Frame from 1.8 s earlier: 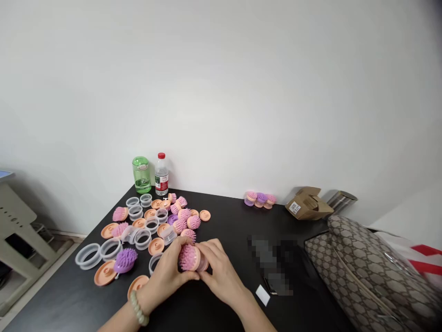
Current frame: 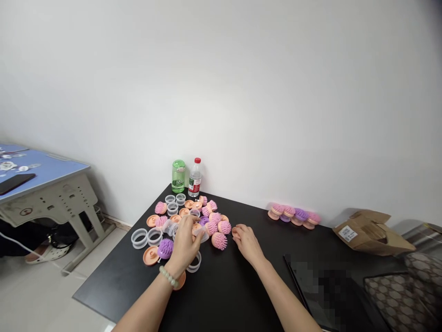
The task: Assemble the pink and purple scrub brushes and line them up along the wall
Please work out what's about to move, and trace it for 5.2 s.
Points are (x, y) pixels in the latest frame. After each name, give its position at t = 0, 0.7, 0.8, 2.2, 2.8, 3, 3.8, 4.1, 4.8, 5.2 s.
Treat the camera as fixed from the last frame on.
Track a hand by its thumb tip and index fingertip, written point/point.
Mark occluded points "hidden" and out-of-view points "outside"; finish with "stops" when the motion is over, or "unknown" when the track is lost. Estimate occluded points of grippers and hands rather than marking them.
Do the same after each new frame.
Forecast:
pink bristle brush head: (219, 241) (219, 241) (219, 241) (212, 224) (222, 245) (223, 249) (221, 256) (224, 260) (225, 254) (223, 254)
clear plastic brush body: (202, 234) (202, 237) (203, 236) (210, 254) (235, 249) (236, 253) (233, 260) (238, 263) (240, 257) (238, 258)
orange round cap: (235, 231) (240, 255) (240, 255) stops
left hand: (201, 230)/(202, 222) (197, 237)/(205, 231) (198, 237)/(206, 231) (210, 214)/(211, 222) (228, 246)/(224, 238) (230, 252)/(224, 243) (228, 249)/(226, 251) (235, 276)/(233, 251) (230, 265)/(228, 236) (233, 265)/(231, 243)
right hand: (236, 237)/(231, 234) (240, 261)/(234, 247) (240, 263)/(234, 247) (212, 258)/(206, 242) (236, 256)/(237, 239) (237, 260)/(237, 242) (242, 267)/(234, 255) (237, 259)/(235, 258) (238, 260)/(238, 251) (236, 261)/(238, 252)

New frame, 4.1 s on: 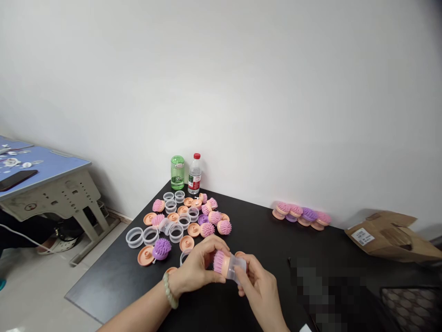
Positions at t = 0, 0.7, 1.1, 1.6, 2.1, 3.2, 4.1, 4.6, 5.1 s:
pink bristle brush head: (221, 264) (223, 257) (221, 258) (207, 240) (211, 247) (213, 252) (213, 255) (211, 267) (214, 256)
clear plastic brush body: (236, 269) (238, 263) (235, 264) (221, 243) (224, 253) (226, 259) (225, 262) (222, 269) (226, 265)
orange round cap: (240, 255) (240, 255) (240, 255) (240, 255) (240, 260) (235, 263) (234, 265) (233, 272) (233, 270)
left hand: (231, 285)/(230, 257) (225, 273)/(226, 239) (229, 273)/(228, 247) (218, 250)/(211, 229) (223, 259)/(219, 238) (227, 268)/(222, 246) (227, 268)/(219, 252) (223, 256)/(219, 261) (227, 268)/(219, 256)
right hand: (235, 265)/(233, 263) (236, 265)/(237, 255) (234, 266)/(236, 256) (249, 256)/(251, 244) (244, 267)/(236, 249) (236, 271)/(236, 251) (233, 274)/(232, 251) (243, 276)/(227, 272) (232, 279)/(231, 257)

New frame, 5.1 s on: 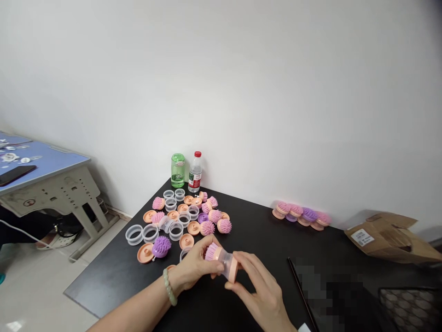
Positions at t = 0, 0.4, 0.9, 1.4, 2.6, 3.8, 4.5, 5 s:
pink bristle brush head: (214, 255) (214, 255) (214, 260) (217, 263) (217, 260) (214, 261) (225, 271) (238, 254)
clear plastic brush body: (227, 264) (227, 262) (227, 266) (232, 267) (231, 263) (225, 265) (238, 269) (246, 261)
orange round cap: (233, 269) (235, 265) (237, 272) (242, 269) (240, 264) (234, 269) (246, 270) (261, 233)
left hand: (228, 266)/(220, 254) (228, 283)/(223, 249) (228, 286)/(220, 253) (231, 293)/(224, 255) (235, 276)/(226, 259) (227, 255)/(219, 262) (233, 284)/(234, 263) (224, 266)/(227, 242)
right hand: (233, 277)/(232, 256) (235, 286)/(240, 249) (239, 279)/(231, 258) (239, 279)/(239, 257) (240, 263)/(233, 251) (231, 278)/(230, 258) (231, 268)/(235, 258) (238, 262)/(235, 246)

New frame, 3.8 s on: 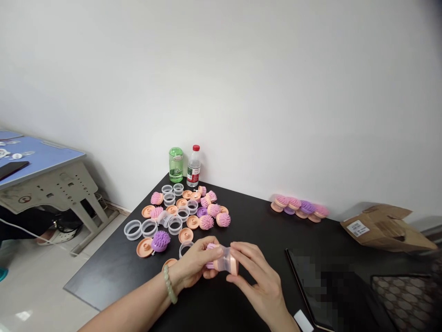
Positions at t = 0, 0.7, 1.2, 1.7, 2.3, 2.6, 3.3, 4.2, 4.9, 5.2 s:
pink bristle brush head: (213, 256) (223, 265) (235, 247) (269, 202) (266, 194) stops
clear plastic brush body: (224, 260) (237, 263) (244, 253) (266, 208) (263, 199) stops
orange round cap: (233, 263) (245, 264) (259, 226) (265, 211) (261, 202) stops
pink bristle brush head: (223, 219) (223, 219) (223, 219) (223, 219) (223, 219) (223, 219) (234, 244) (234, 257) (235, 263) (238, 267)
clear plastic brush body: (186, 251) (186, 251) (186, 251) (186, 251) (186, 251) (186, 251) (188, 253) (218, 252) (219, 259) (221, 259)
left hand: (226, 249)/(218, 255) (232, 276)/(233, 256) (223, 259)/(225, 236) (213, 250)/(223, 234) (212, 247)/(221, 231) (206, 232)/(206, 214) (188, 268)/(196, 246) (222, 266)/(222, 243) (222, 247)/(218, 256) (226, 257)/(221, 257)
right hand: (230, 271)/(229, 251) (230, 260)/(233, 251) (237, 255)/(233, 239) (264, 203)/(269, 200) (259, 199)/(264, 197) (227, 216)/(230, 206) (230, 246)/(234, 234) (229, 261)/(233, 242) (224, 273)/(230, 248) (226, 273)/(231, 250)

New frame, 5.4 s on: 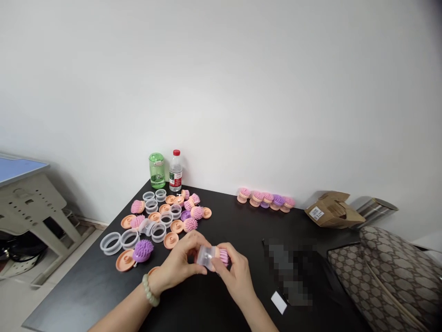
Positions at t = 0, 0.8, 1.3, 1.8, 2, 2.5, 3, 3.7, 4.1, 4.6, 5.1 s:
pink bristle brush head: (221, 257) (222, 253) (219, 253) (221, 253) (221, 252) (220, 253) (213, 257) (171, 215) (177, 219) (189, 233) (196, 242)
clear plastic brush body: (207, 257) (207, 248) (206, 250) (207, 250) (207, 249) (207, 250) (200, 257) (175, 228) (185, 230) (198, 243) (207, 252)
orange round cap: (154, 275) (154, 275) (154, 275) (154, 275) (154, 275) (154, 275) (154, 275) (152, 286) (179, 286) (210, 263) (214, 257)
left hand: (212, 274)/(211, 252) (202, 258)/(206, 229) (203, 248)/(206, 237) (205, 256)/(208, 240) (203, 250)/(207, 237) (205, 251)/(206, 240) (213, 270)/(213, 248) (177, 221)/(174, 215) (185, 226)/(184, 215) (199, 245)/(194, 227) (208, 257)/(200, 239)
right hand: (212, 256)/(215, 255) (216, 254)/(216, 246) (215, 256)/(216, 246) (214, 255)/(216, 245) (215, 255)/(216, 244) (213, 256)/(216, 245) (209, 263)/(210, 244) outside/(145, 293) (179, 310)/(172, 293) (210, 268)/(205, 258) (212, 261)/(212, 242)

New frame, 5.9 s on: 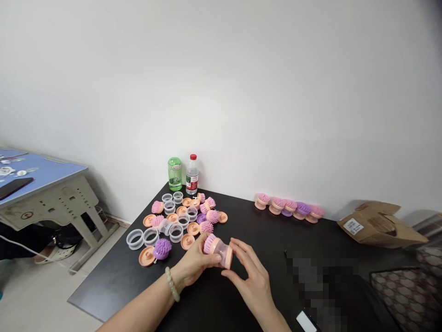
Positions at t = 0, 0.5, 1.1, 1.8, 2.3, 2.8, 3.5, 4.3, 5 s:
pink bristle brush head: (211, 244) (211, 246) (213, 252) (212, 252) (214, 251) (214, 253) (216, 254) (247, 204) hidden
clear plastic brush body: (221, 253) (221, 253) (226, 259) (223, 256) (225, 254) (225, 254) (228, 252) (246, 210) hidden
orange round cap: (229, 257) (229, 257) (233, 262) (231, 258) (235, 255) (233, 255) (233, 253) (245, 212) hidden
left hand: (223, 258)/(216, 242) (225, 263)/(215, 243) (227, 268)/(220, 243) (214, 246)/(220, 242) (216, 250)/(221, 244) (219, 249)/(220, 246) (223, 262)/(223, 252) (213, 261)/(224, 242) (213, 261)/(225, 245)
right hand: (225, 265)/(228, 245) (226, 266)/(230, 247) (231, 253)/(229, 268) (229, 263)/(231, 250) (234, 260)/(233, 249) (235, 261)/(234, 245) (228, 258)/(226, 242) (245, 208)/(248, 206) unknown

